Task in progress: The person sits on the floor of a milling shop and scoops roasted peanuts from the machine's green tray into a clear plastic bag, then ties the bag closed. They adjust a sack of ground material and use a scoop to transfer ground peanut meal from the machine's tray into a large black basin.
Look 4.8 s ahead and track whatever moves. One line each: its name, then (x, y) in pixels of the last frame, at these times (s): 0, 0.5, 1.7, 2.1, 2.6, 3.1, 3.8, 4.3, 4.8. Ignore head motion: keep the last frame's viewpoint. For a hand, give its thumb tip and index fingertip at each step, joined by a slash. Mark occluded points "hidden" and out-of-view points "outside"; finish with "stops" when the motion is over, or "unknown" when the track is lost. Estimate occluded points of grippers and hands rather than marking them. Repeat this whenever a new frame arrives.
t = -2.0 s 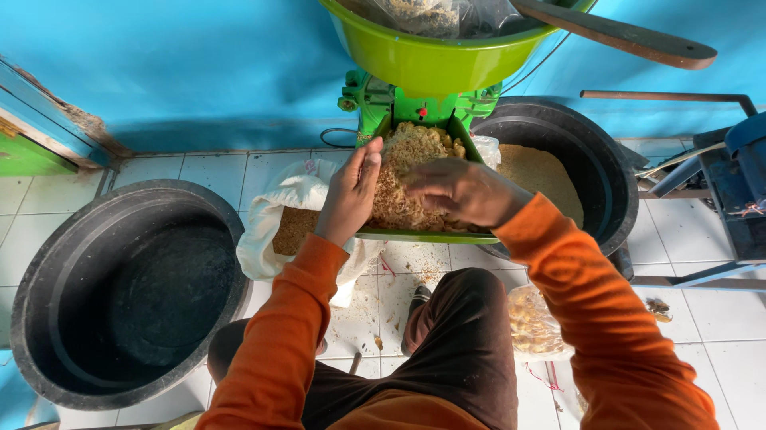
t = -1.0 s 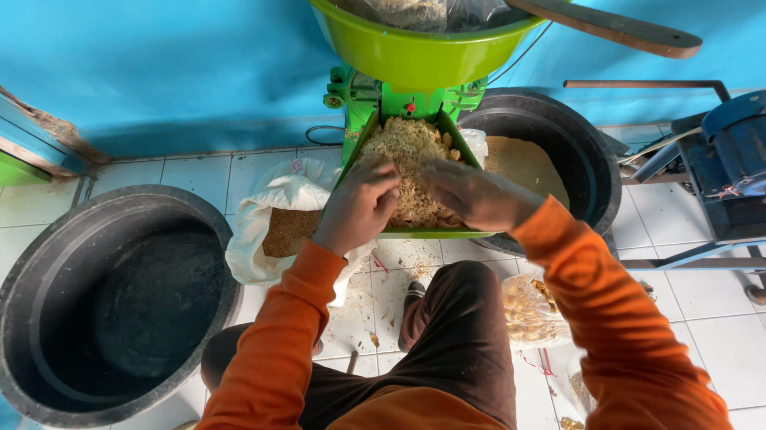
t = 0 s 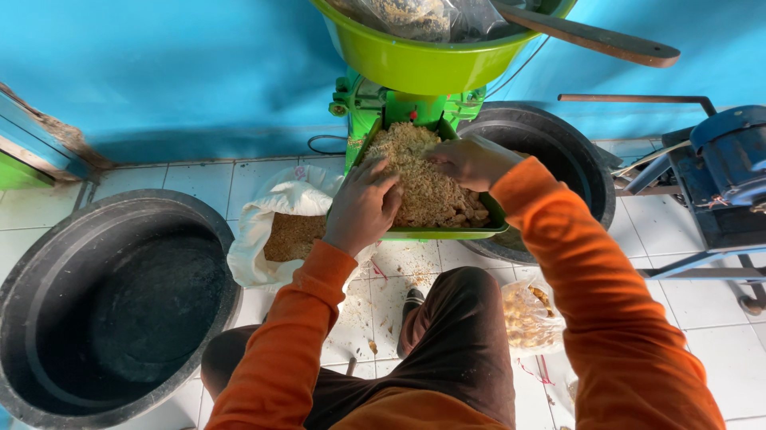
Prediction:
left hand: (396, 191)/(396, 176) (392, 209)/(384, 179) (405, 157)/(408, 139) (406, 157)/(402, 153) (341, 309)/(338, 307) (306, 295)/(301, 292) (297, 274)/(292, 274) (282, 277)/(278, 277) (273, 269)/(271, 268)
right hand: (437, 168)/(424, 155) (450, 215)/(435, 203) (420, 149)/(415, 144) (418, 159)/(418, 144) (401, 203)/(394, 194) (327, 267)/(322, 263) (320, 248)/(317, 244) (325, 259)/(328, 255) (321, 250)/(320, 248)

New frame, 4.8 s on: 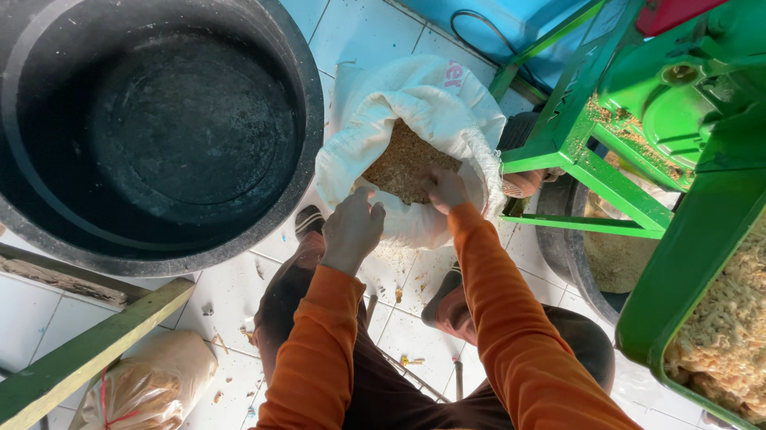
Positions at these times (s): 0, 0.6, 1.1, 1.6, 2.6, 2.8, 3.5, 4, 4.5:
left hand: (379, 204)/(370, 193) (376, 200)/(366, 192) (381, 197)/(372, 187) (385, 206)/(377, 194) (382, 202)/(373, 190) (383, 198)/(374, 187) (403, 142)/(421, 124) (668, 138)/(689, 76) outside
right hand: (418, 181)/(416, 176) (400, 170)/(402, 167) (438, 206)/(436, 201) (399, 162)/(414, 152) (390, 191)/(401, 168) (404, 160)/(409, 148) (422, 145)/(419, 137) (656, 149)/(640, 138) outside

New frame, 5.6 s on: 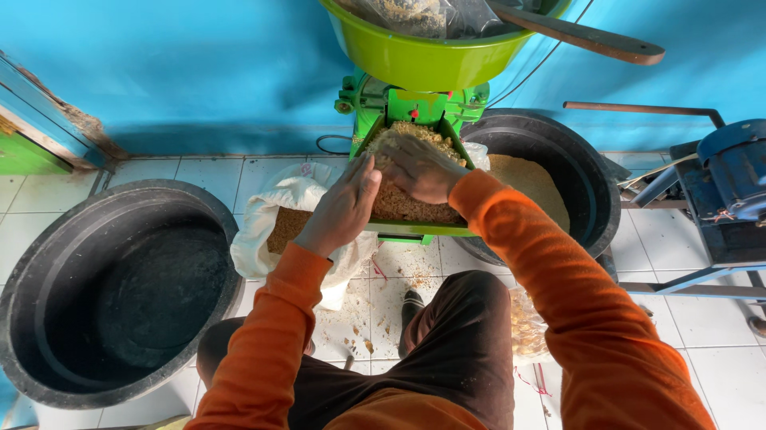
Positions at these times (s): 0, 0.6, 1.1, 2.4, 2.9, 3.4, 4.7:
left hand: (373, 176)/(371, 157) (386, 206)/(383, 188) (388, 185)/(385, 174) (380, 224)/(379, 195) (386, 182)/(387, 167) (269, 167)/(289, 143) (254, 262)/(264, 263)
right hand: (386, 177)/(382, 145) (426, 199)/(409, 172) (406, 150)/(399, 130) (442, 212)/(427, 183) (431, 192)/(419, 165) (421, 161)/(423, 138) (295, 272)/(292, 260)

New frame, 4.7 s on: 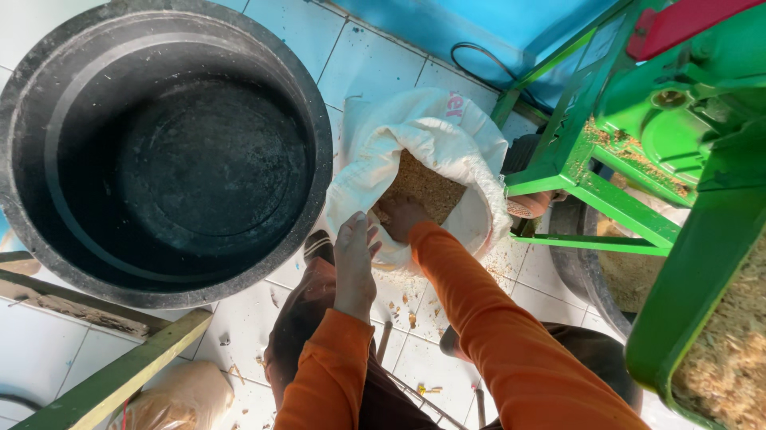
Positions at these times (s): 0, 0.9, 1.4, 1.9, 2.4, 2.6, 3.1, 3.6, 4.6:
left hand: (359, 218)/(363, 213) (397, 176)/(410, 158) (532, 202)/(583, 166) outside outside outside outside outside outside/(755, 263)
right hand: (381, 222)/(379, 201) (408, 178)/(408, 170) (541, 206)/(543, 171) outside outside outside outside outside outside

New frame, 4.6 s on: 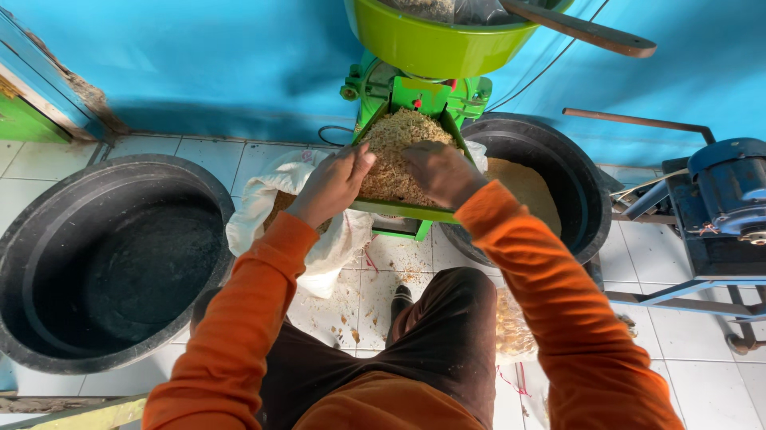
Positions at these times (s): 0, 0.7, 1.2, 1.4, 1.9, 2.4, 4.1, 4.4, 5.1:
long wooden spatula: (571, 26) hidden hidden hidden hidden hidden hidden (578, 173) (501, 120)
left hand: (370, 155)/(368, 142) (372, 172)/(371, 138) (380, 173)/(367, 136) (382, 176)/(368, 137) (387, 158)/(390, 124) (342, 170)/(323, 161) (409, 122)/(420, 114) (410, 129)/(416, 129) (380, 141)/(377, 137)
right hand: (401, 164)/(402, 159) (425, 191)/(420, 185) (438, 188)/(433, 183) (447, 184)/(435, 180) (395, 203)/(382, 181) (597, 330)/(603, 335) unknown

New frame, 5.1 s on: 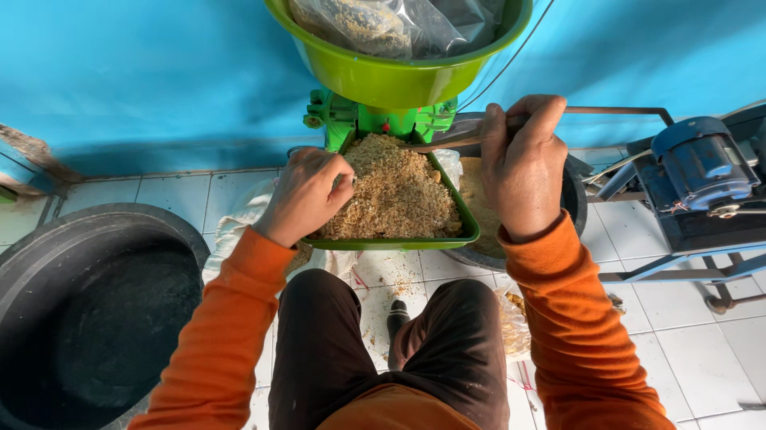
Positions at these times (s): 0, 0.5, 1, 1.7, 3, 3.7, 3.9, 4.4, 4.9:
long wooden spatula: (469, 139) (461, 123) (455, 122) (459, 114) (455, 129) (435, 113) (441, 123) (447, 110) (447, 120)
left hand: (347, 177)/(343, 175) (347, 182)/(341, 179) (346, 187)/(342, 184) (352, 194)/(348, 189) (353, 201)/(349, 193) stops
right hand: (487, 112)/(513, 114) (481, 84)/(510, 88) (473, 78)/(502, 83) (475, 79)/(507, 86) (470, 116)/(499, 110) (438, 95)/(466, 89) (444, 109)/(472, 101) (454, 89)/(482, 84) (442, 108)/(471, 99)

